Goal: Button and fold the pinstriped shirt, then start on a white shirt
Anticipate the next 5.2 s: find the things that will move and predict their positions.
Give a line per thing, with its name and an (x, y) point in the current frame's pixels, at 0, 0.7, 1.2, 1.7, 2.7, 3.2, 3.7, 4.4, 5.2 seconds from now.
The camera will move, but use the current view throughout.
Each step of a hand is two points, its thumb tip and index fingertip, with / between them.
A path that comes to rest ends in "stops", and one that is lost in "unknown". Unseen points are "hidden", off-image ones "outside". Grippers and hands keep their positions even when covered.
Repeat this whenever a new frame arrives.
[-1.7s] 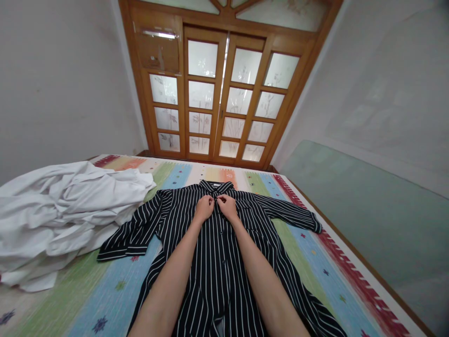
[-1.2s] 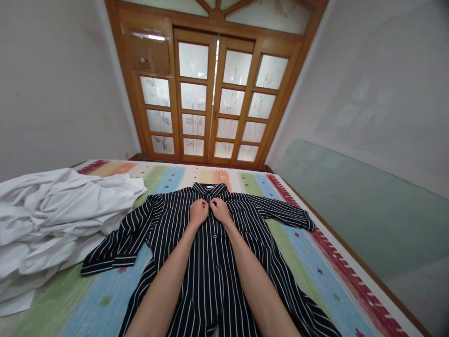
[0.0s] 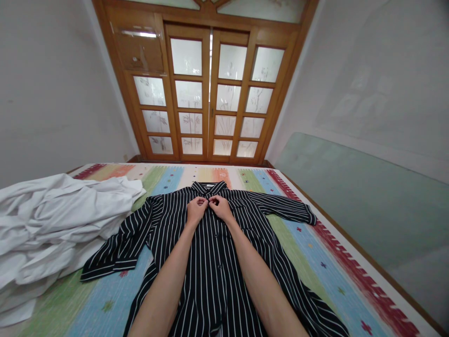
black pinstriped shirt: (215, 240) (214, 240) (215, 240) (215, 240) (218, 249) stops
left hand: (206, 201)/(208, 202) (207, 202)/(208, 204) (207, 203)/(205, 197) (204, 204)/(209, 201) (208, 215)/(211, 214) (212, 219)/(214, 217) (211, 219)/(213, 219) (209, 216)/(211, 219) (210, 214)/(212, 216)
right hand: (211, 203)/(208, 202) (210, 203)/(208, 202) (212, 201)/(209, 202) (216, 201)/(210, 202) (215, 212)/(219, 210) (227, 205)/(221, 204) (214, 215)/(215, 217) (213, 217)/(213, 217) (217, 212)/(214, 216)

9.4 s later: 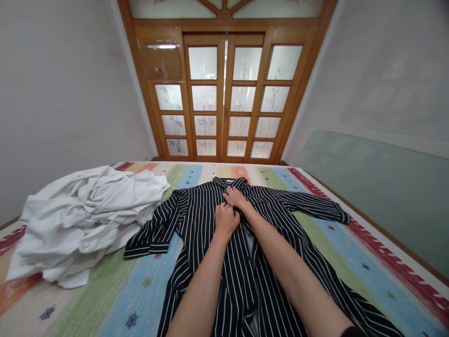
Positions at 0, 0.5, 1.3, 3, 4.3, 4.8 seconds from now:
black pinstriped shirt: (240, 236) (238, 237) (244, 245) (246, 265) (239, 252) (239, 250)
left hand: (235, 211)/(236, 210) (229, 210)/(233, 205) (230, 209)/(235, 208) outside/(147, 330) (228, 217)/(228, 213) (229, 208)/(224, 204)

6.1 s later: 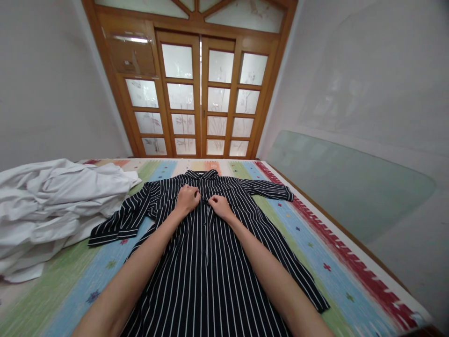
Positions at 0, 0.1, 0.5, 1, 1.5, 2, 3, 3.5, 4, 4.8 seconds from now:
left hand: (198, 194)/(200, 194) (202, 200)/(202, 201) (204, 207)/(206, 207) (205, 205)/(207, 206) (206, 206)/(204, 206) (207, 206)/(203, 205) (208, 206)/(203, 205) (206, 207)/(201, 206) stops

